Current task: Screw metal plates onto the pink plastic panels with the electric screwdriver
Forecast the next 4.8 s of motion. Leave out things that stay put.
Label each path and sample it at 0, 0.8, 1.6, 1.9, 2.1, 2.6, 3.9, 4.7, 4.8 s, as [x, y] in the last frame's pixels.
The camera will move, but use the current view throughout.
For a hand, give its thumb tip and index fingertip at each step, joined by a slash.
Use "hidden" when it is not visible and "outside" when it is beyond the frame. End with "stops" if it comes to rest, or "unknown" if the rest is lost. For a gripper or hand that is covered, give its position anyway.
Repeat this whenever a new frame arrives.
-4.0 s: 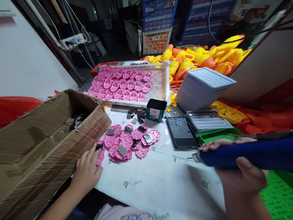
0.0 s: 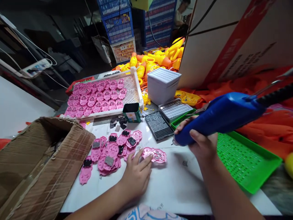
blue electric screwdriver: [220, 117] [222, 115] [229, 110] [228, 110] [224, 111] [208, 117] [206, 96] [199, 93] [198, 93]
gray metal plate: hidden [120, 126] [135, 133] [161, 156] [162, 156] [160, 155] [160, 154] stops
left hand: [147, 172]/[154, 164] [124, 130]/[124, 130] [134, 134]/[137, 133] [160, 162]/[166, 161] [160, 163]/[164, 160] [159, 159]/[162, 155] [158, 157]/[161, 159] stops
right hand: [187, 130]/[191, 120] [188, 127]/[194, 119] [192, 126]/[193, 119] [192, 127]/[192, 120] [191, 126]/[193, 119] [191, 127]/[190, 119] [182, 107]/[186, 101] [178, 102]/[181, 105] [177, 103]/[181, 106]

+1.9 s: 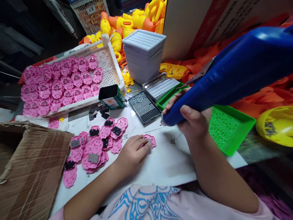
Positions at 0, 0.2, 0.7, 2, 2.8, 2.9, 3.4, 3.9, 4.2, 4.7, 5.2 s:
blue electric screwdriver: [229, 75] [223, 78] [201, 90] [198, 58] [187, 57] [186, 58] [192, 56] [159, 105] [154, 110] [151, 112] [143, 122]
left hand: [147, 149]/[153, 146] [147, 150]/[152, 145] [146, 145]/[149, 141] [145, 144]/[148, 145] stops
right hand: [181, 108]/[179, 98] [179, 107]/[180, 97] [179, 108]/[177, 97] [167, 82]/[171, 73] [160, 77]/[165, 81] [160, 77]/[165, 81] [166, 78]/[169, 81] [165, 112]/[155, 90] [159, 121]/[151, 97] [155, 125]/[146, 101] [145, 133]/[139, 112]

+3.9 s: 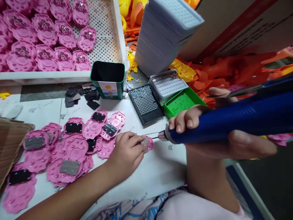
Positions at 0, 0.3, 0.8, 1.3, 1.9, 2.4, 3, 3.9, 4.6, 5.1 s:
blue electric screwdriver: [231, 120] [216, 126] [209, 127] [199, 146] [252, 82] [237, 70] [250, 70] [188, 138] [201, 126] [211, 118]
pink plastic panel: [144, 144] [145, 144] [144, 144] [145, 144] [145, 154] [144, 157] [144, 158] [145, 154] stops
gray metal plate: [145, 143] [145, 144] [144, 145] [144, 145] [146, 153] [147, 151] [147, 151] [146, 147] stops
left hand: [143, 147]/[147, 149] [144, 146]/[147, 149] [144, 147]/[147, 149] [146, 148]/[147, 149] [142, 155]/[149, 146] [143, 153]/[146, 146] [144, 152]/[146, 147] [144, 148]/[143, 145] [142, 146]/[143, 146] [147, 151]/[144, 147]
right hand: [249, 137]/[227, 92] [226, 148]/[211, 101] [212, 150]/[201, 107] [201, 165]/[184, 122] [229, 87]/[228, 84] [203, 77]/[203, 80] [219, 76]/[218, 71] [224, 156]/[201, 116] unknown

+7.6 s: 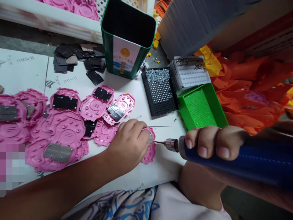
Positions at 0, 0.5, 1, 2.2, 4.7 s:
blue electric screwdriver: hidden hidden hidden outside [284, 148]
left hand: [148, 140]/[148, 136] [149, 140]/[148, 136] [148, 141]/[145, 140] [155, 167]/[153, 137] [153, 161]/[149, 137]

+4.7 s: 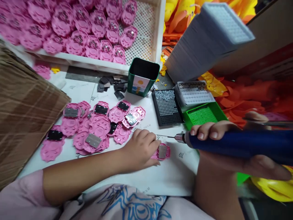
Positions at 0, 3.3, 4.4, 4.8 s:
blue electric screwdriver: [240, 143] hidden outside outside
pink plastic panel: [159, 152] [81, 124] stops
gray metal plate: [162, 151] [85, 116] stops
pink plastic panel: hidden [97, 10] [158, 152] [162, 153]
left hand: [160, 166]/[158, 144] [116, 18]/[105, 4] [150, 176]/[149, 156] [118, 90]/[115, 86]

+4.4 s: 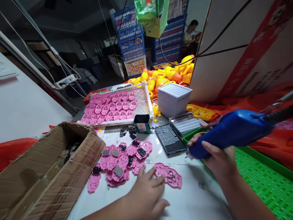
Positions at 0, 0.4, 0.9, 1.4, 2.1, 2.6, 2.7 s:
blue electric screwdriver: [229, 133] [231, 133] [230, 132] [235, 131] [241, 129] [234, 131] [229, 132]
pink plastic panel: [168, 175] [168, 174] [168, 174] [168, 174] [172, 174] [171, 170] [170, 169]
black metal plate: hidden hidden [134, 130] [134, 131] [174, 171] [171, 170] [169, 169]
left hand: [170, 208]/[168, 188] [133, 132]/[131, 131] [136, 129]/[134, 126] [135, 131]/[131, 130] [175, 183]/[178, 179] [172, 178]/[174, 176] [170, 176]/[173, 174]
right hand: [197, 141]/[202, 128] [198, 140]/[201, 126] [198, 139]/[201, 126] [200, 138]/[205, 129] [202, 139]/[204, 123] [202, 142]/[201, 124] [203, 145]/[199, 127]

